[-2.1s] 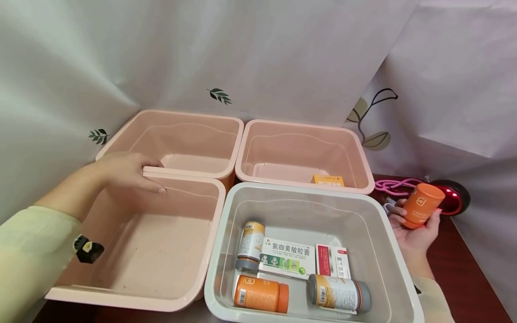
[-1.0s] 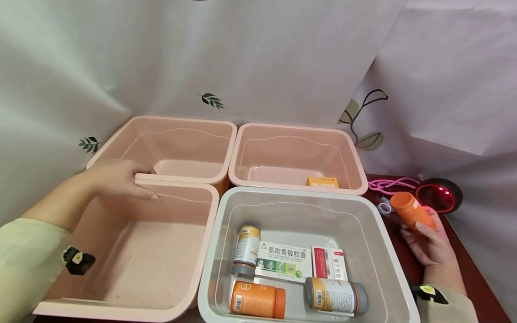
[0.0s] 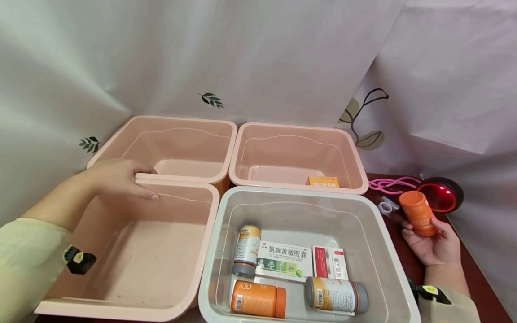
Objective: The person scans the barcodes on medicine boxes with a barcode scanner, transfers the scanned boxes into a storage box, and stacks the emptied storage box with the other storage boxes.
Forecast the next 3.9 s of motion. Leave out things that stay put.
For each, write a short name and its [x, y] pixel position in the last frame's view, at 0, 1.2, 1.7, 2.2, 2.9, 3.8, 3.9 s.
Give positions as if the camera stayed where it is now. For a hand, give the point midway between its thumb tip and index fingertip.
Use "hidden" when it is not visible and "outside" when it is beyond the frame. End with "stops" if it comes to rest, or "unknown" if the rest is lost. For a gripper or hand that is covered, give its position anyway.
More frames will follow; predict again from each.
orange medicine bottle: [419, 214] [432, 217] [434, 218] [430, 218] [424, 218] [433, 194] [428, 182]
right hand: [426, 213] [442, 216] [446, 219] unknown

